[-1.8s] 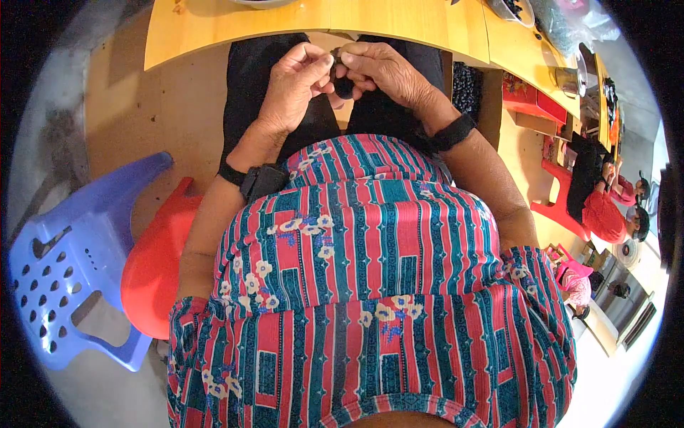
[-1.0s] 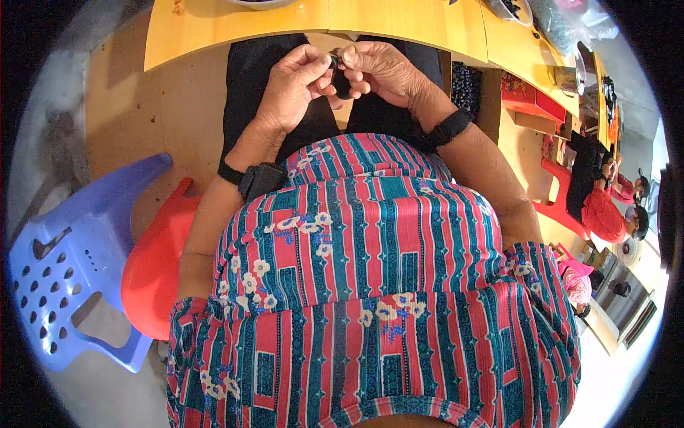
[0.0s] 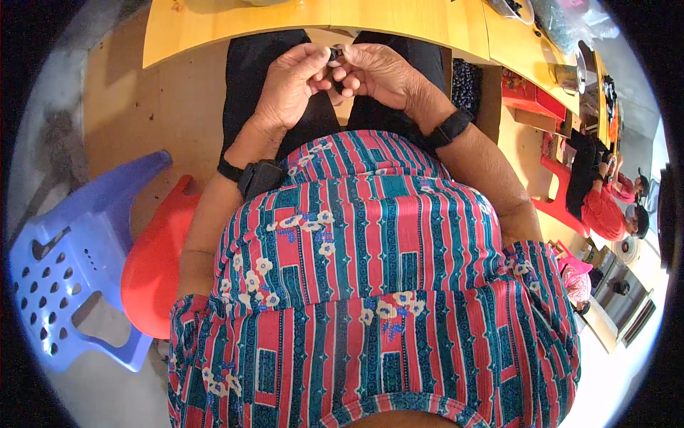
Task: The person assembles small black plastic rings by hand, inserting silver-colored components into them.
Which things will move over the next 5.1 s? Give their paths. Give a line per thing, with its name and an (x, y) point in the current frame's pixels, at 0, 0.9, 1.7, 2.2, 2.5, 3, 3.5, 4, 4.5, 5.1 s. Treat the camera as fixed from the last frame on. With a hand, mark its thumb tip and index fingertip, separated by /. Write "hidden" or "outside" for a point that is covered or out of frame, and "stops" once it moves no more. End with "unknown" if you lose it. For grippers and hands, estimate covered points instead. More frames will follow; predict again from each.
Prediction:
small black plastic ring: (336, 53) (331, 51) (329, 49) (335, 51) (334, 52) (337, 47) (335, 26) outside outside (331, 8)
left hand: (322, 52)/(329, 58) (320, 49)/(324, 54) (315, 50)/(326, 46) (326, 55)/(331, 48) (325, 55)/(329, 49) (325, 46)/(330, 43) (328, 25)/(330, 23) outside (323, 1)/outside (326, 12)/(324, 5)
right hand: (348, 48)/(333, 67) (345, 45)/(340, 46) (343, 40)/(332, 66) (347, 41)/(332, 60) (346, 43)/(334, 61) (352, 37)/(332, 52) (352, 21)/(341, 37) outside outside outside/(329, 23)

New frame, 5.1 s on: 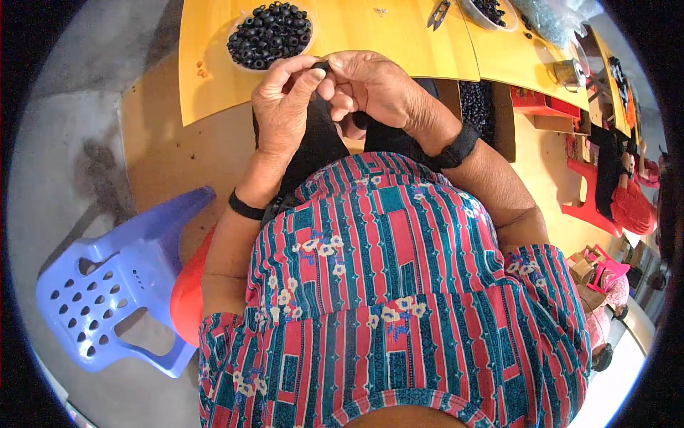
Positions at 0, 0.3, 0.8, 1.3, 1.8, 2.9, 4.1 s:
small black plastic ring: (322, 67) (327, 73) (333, 85) (339, 75) (337, 73) (335, 75) (334, 81)
left hand: (319, 71)/(317, 63) (331, 76)/(339, 66) (338, 86)/(339, 85) (342, 84)/(340, 70) (334, 81)/(332, 69) (334, 80)/(334, 78) (323, 83)/(332, 80)
right hand: (336, 55)/(322, 82) (334, 75)/(323, 83) (335, 95)/(329, 82) (347, 71)/(343, 89) (352, 57)/(365, 91) (342, 74)/(339, 73) (345, 75)/(334, 73)

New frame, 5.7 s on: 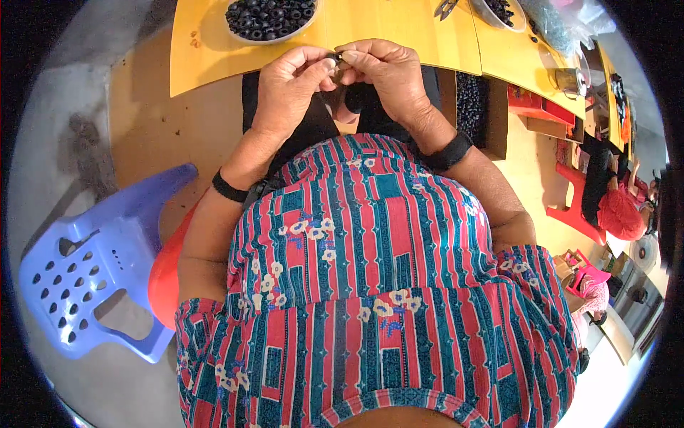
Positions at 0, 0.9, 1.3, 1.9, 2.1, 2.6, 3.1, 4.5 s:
left hand: (328, 64)/(332, 56) (329, 65)/(335, 64) (333, 69)/(337, 69) (328, 62)/(333, 59) (329, 62)/(334, 58) (329, 64)/(327, 54) (326, 63)/(324, 52) (330, 68)/(338, 67)
right hand: (348, 55)/(342, 57) (347, 63)/(345, 60) (348, 67)/(347, 63) (349, 51)/(341, 55) (350, 48)/(341, 58) (345, 49)/(337, 74) (338, 53)/(333, 73) (339, 61)/(331, 76)

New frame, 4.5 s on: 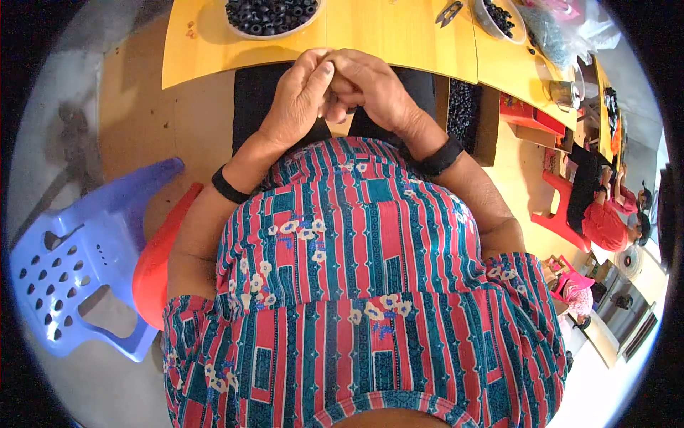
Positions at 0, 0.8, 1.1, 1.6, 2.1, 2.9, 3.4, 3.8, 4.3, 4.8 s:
right hand: (338, 62)/(328, 76) (337, 65)/(329, 57) (336, 63)/(332, 58) (340, 59)/(332, 55) (347, 53)/(337, 49) (347, 56)/(338, 51) (348, 57)/(344, 53) (345, 65)/(342, 59) (343, 63)/(340, 58) (345, 59)/(346, 52)

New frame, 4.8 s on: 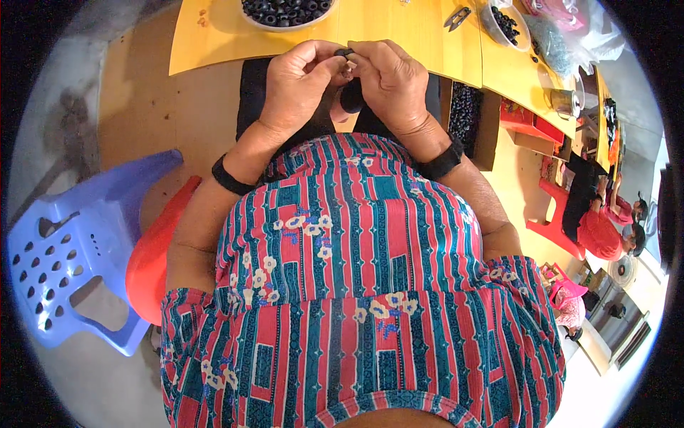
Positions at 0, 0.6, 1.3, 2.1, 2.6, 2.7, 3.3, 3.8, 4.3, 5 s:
small black plastic ring: (343, 53) (342, 59) (345, 57) (328, 62) (310, 68) (309, 69) (311, 67) (308, 68) (308, 65) (325, 64)
left hand: (341, 60)/(344, 56) (338, 65)/(341, 56) (341, 65)/(344, 51) (324, 69)/(325, 58) (308, 75)/(309, 62) (309, 76)/(309, 63) (307, 73)/(310, 61) (306, 74)/(308, 62) (306, 71)/(307, 59) (322, 71)/(325, 58)
right hand: (357, 56)/(358, 49) (357, 54)/(353, 57) (361, 53)/(351, 78) (340, 70)/(337, 80) (324, 32)/(309, 19) (326, 35)/(311, 23) (327, 25)/(318, 16) (329, 30)/(319, 17) (329, 32)/(319, 22) (358, 55)/(350, 42)

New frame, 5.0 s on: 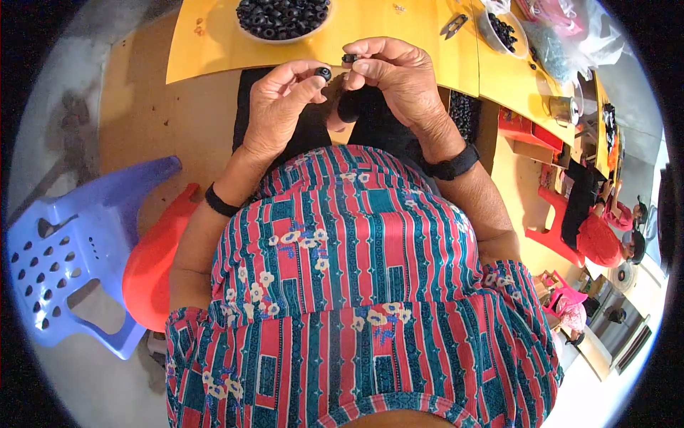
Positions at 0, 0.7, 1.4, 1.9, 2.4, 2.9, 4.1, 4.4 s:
small black plastic ring: (323, 74) (331, 80) (341, 85) (341, 85) (341, 82) (343, 88) stops
small black plastic piece: (349, 58) (346, 71) (353, 79) (353, 82) (351, 81) (348, 88) stops
left hand: (319, 81)/(322, 67) (326, 86)/(332, 76) (337, 93)/(341, 81) (340, 93)/(340, 84) (340, 89)/(339, 82) (338, 90)/(340, 86) (337, 93)/(340, 76) (336, 93)/(340, 75)
right hand: (356, 64)/(347, 51) (352, 74)/(341, 65) (359, 81)/(348, 72) (359, 84)/(350, 76) (360, 85)/(353, 77) (356, 88)/(348, 78) (348, 92)/(339, 90) (348, 92)/(338, 92)

